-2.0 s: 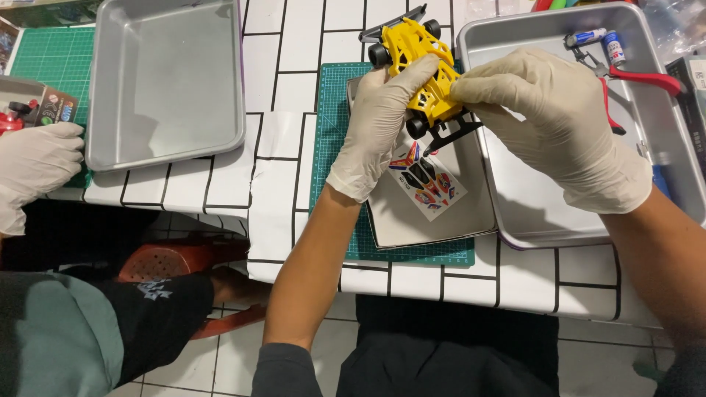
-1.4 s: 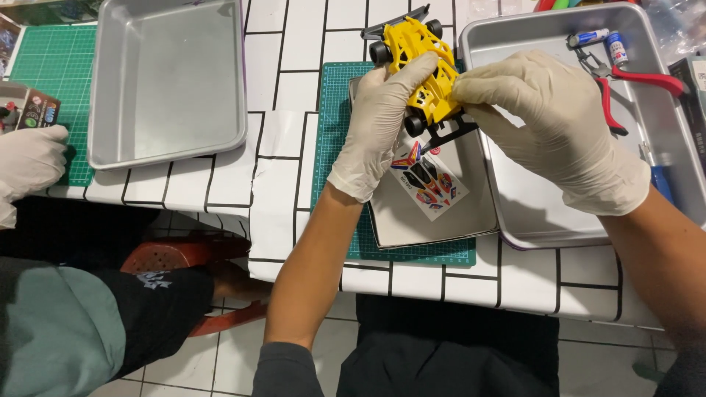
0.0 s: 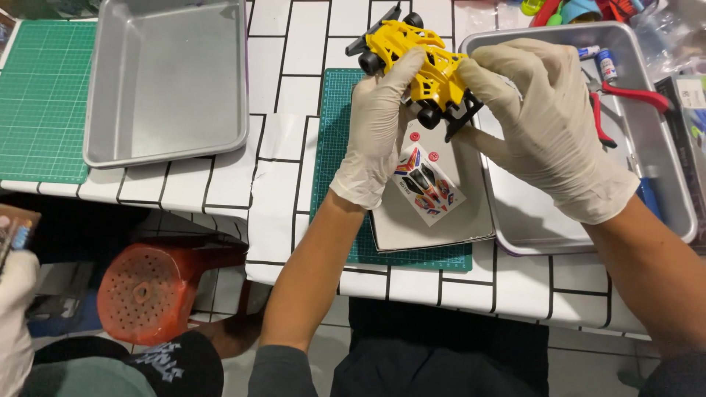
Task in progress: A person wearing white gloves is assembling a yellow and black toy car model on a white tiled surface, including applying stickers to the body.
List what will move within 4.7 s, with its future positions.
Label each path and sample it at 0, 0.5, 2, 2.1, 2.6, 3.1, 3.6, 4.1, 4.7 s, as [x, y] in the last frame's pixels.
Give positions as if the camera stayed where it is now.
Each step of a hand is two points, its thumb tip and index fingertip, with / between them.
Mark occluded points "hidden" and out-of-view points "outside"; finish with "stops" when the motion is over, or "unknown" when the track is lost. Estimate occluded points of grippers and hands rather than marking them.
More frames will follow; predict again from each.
yellow and black toy car: [419, 68] [438, 63] [446, 73] [446, 71] stops
left hand: [414, 61]/[424, 60] [431, 66]/[428, 56] [424, 60]/[422, 66] [417, 57]/[417, 67] [419, 57]/[420, 61] [421, 55]/[420, 61] [423, 57]/[421, 63] [418, 57]/[420, 65] [429, 57]/[434, 54]
right hand: [465, 120]/[456, 67] [466, 83]/[472, 73] [477, 97]/[483, 60] [478, 92]/[481, 50] [477, 96]/[481, 57] [484, 95]/[482, 55] [474, 82]/[475, 57] [484, 92]/[488, 42] [479, 72]/[490, 51]

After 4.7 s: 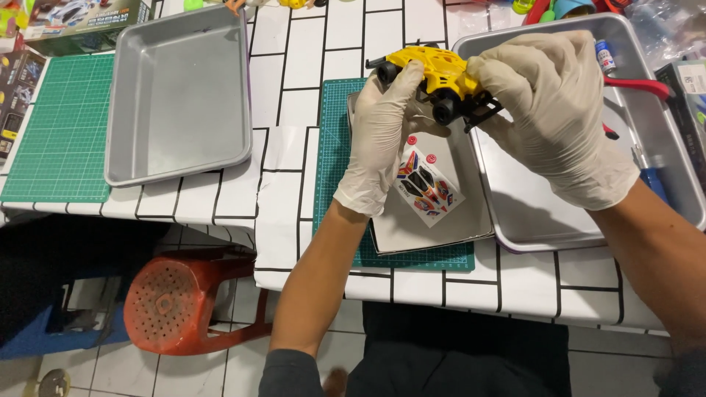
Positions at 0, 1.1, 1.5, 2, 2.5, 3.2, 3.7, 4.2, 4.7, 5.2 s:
yellow and black toy car: [434, 77] [379, 57] [386, 57] [387, 60] [393, 74] [385, 66] [387, 61] [395, 69] [394, 72] [389, 66]
small red roller: [431, 159] hidden hidden hidden hidden hidden hidden [446, 111] [446, 115] [446, 107]
left hand: [414, 70]/[422, 66] [375, 65]/[359, 41] [379, 71]/[352, 30] [384, 66]/[351, 30] [380, 75]/[362, 46] [373, 66]/[348, 39] [373, 63]/[344, 37] [381, 71]/[360, 40] [378, 72]/[359, 42] [371, 73]/[356, 41]
right hand: [466, 81]/[471, 62] [439, 166]/[426, 160] [438, 166]/[426, 160] [435, 163]/[447, 156] [437, 169]/[434, 165] [434, 151]/[449, 156] [451, 154]/[448, 160] [454, 118]/[447, 100] [460, 118]/[447, 102] [458, 109]/[444, 95]

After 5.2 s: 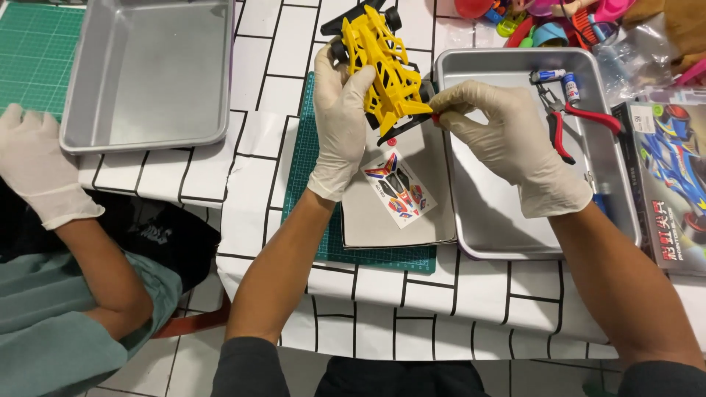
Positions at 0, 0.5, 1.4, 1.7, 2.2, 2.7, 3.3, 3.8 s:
yellow and black toy car: [383, 68] [380, 68] [383, 71] [372, 71] [298, 51] [288, 53] [324, 65] [330, 51]
small red roller: [436, 117] [437, 112] [437, 114] [429, 110] [363, 57] [347, 34] [385, 60] [391, 37]
left hand: [364, 73]/[353, 38] [363, 71]/[353, 36] [366, 68]/[354, 40] [354, 68]/[344, 43] [290, 48]/[291, 41] [288, 41]/[276, 44] [335, 60]/[314, 55] [344, 45]/[317, 49]
right hand: [445, 120]/[434, 105] [446, 120]/[437, 104] [454, 113]/[438, 101] [460, 112]/[444, 98] [407, 146]/[398, 131] [382, 136]/[390, 133] [418, 142]/[408, 134] [425, 140]/[413, 128]

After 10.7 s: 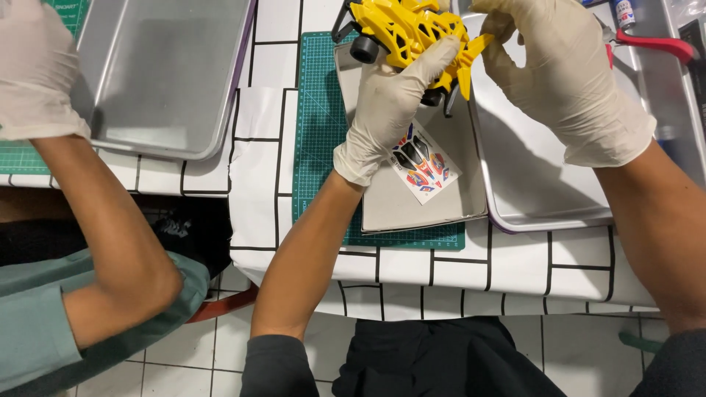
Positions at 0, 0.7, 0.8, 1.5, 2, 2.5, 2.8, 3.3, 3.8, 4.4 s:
yellow and black toy car: [417, 37] [414, 33] [412, 35] [417, 26] [384, 10] outside outside [365, 7] [374, 7] [377, 8]
small red roller: hidden hidden hidden hidden [415, 103] [415, 103] [429, 89] [459, 59] [449, 64] [455, 62]
left hand: [448, 59]/[453, 38] [446, 71]/[459, 44] [441, 69]/[457, 42] [450, 58]/[460, 39] [419, 20]/[421, 4] [390, 8]/outside [384, 4]/outside [399, 7]/[405, 8] [407, 12]/[411, 8] [410, 12]/[422, 6]
right hand: [492, 45]/[481, 0] [499, 47]/[487, 4] [503, 41]/outside [503, 51]/[487, 8] [501, 37]/outside [423, 115]/[411, 102] [421, 116]/[402, 118] [469, 66]/[458, 54] [459, 75]/[451, 52] [463, 74]/[449, 49]

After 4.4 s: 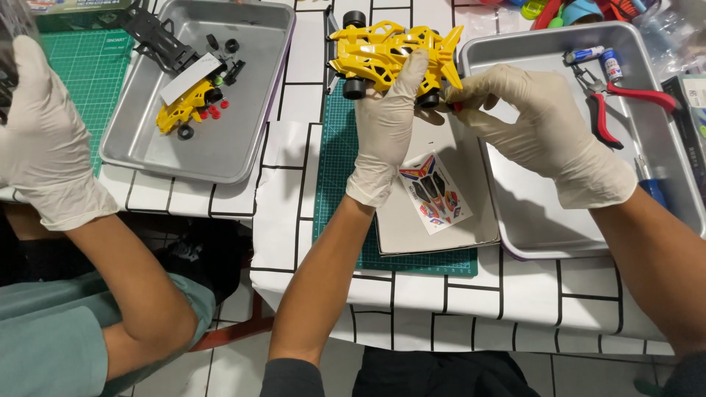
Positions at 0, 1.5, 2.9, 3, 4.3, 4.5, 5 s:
yellow and black toy car: [393, 60] [357, 47] [357, 49] [357, 51] [387, 64] stops
small red roller: [458, 106] [427, 81] [418, 84] [416, 87] [453, 103] [450, 104] [446, 105]
left hand: [422, 64]/[430, 60] [384, 49]/[392, 48] [380, 49]/[395, 60] [379, 50]/[391, 60] [421, 91]/[416, 59] stops
right hand: [465, 117]/[454, 96] [468, 125]/[457, 116] [441, 151]/[428, 142] [442, 161]/[421, 154] [461, 100]/[455, 86] [459, 100]/[453, 87] [456, 102]/[453, 91]

